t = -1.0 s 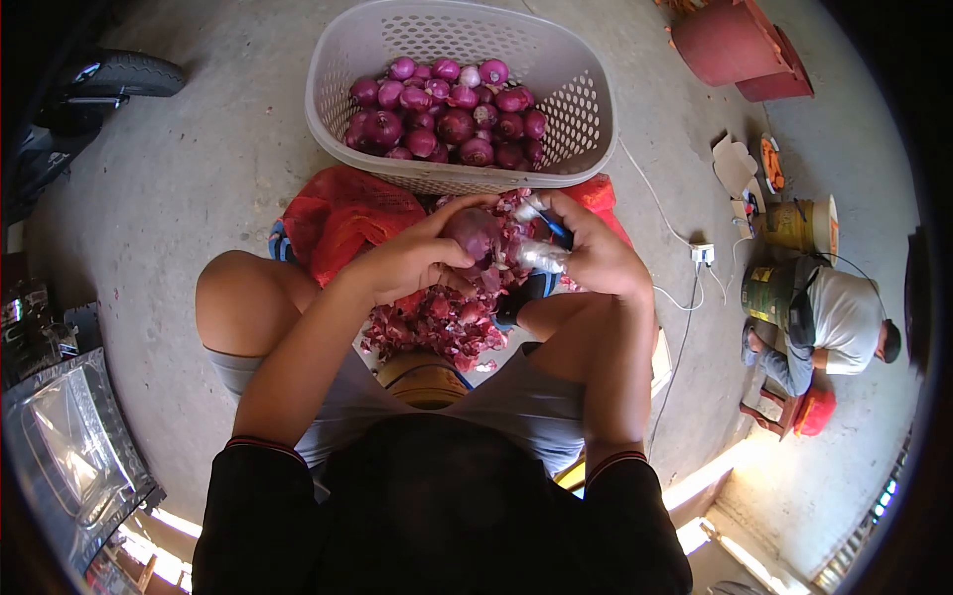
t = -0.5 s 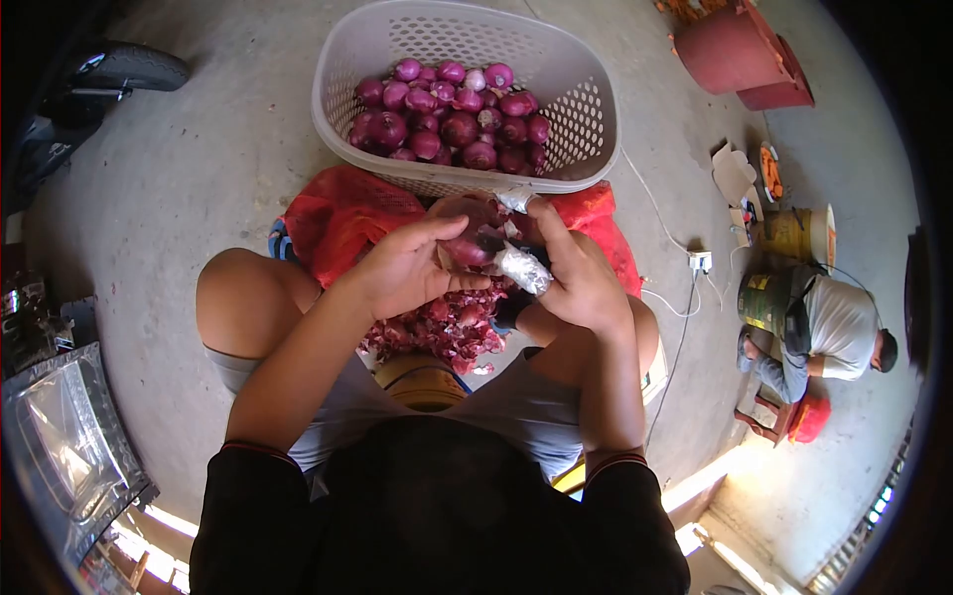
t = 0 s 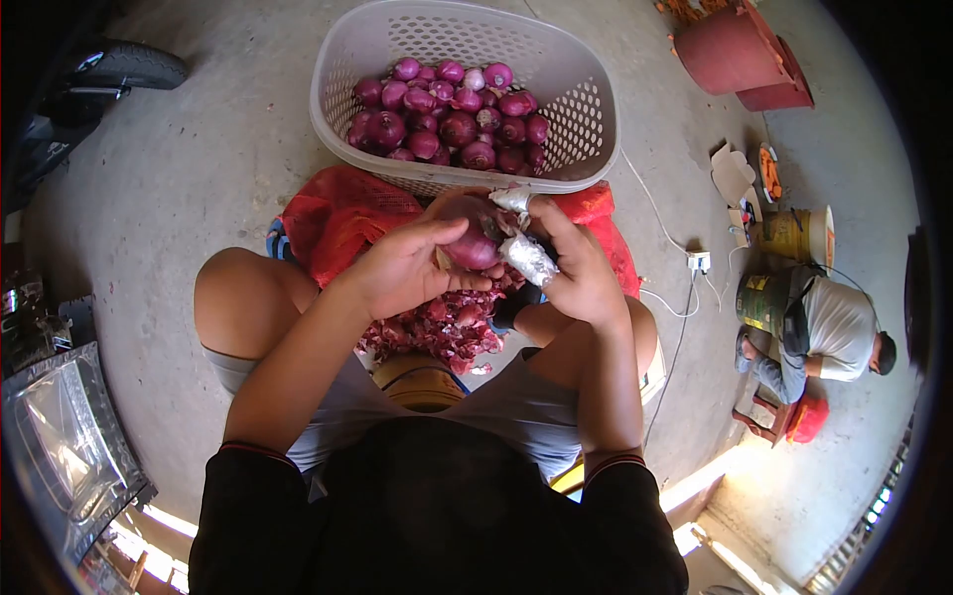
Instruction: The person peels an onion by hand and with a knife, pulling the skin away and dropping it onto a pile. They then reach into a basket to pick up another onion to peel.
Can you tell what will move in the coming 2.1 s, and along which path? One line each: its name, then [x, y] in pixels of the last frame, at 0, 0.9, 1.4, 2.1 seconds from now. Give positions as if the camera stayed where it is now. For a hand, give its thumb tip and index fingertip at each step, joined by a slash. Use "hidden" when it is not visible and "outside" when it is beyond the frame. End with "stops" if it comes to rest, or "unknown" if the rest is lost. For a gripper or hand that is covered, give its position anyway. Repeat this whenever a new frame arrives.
small blue-handled knife: [520, 234] [511, 244] [508, 233] [536, 253]
left hand: [459, 220]/[488, 196] [455, 247]/[485, 204] [456, 250]/[484, 192] [485, 296]/[491, 233]
right hand: [523, 260]/[519, 201] [521, 275]/[502, 233] [517, 256]/[501, 219] [542, 273]/[520, 242]

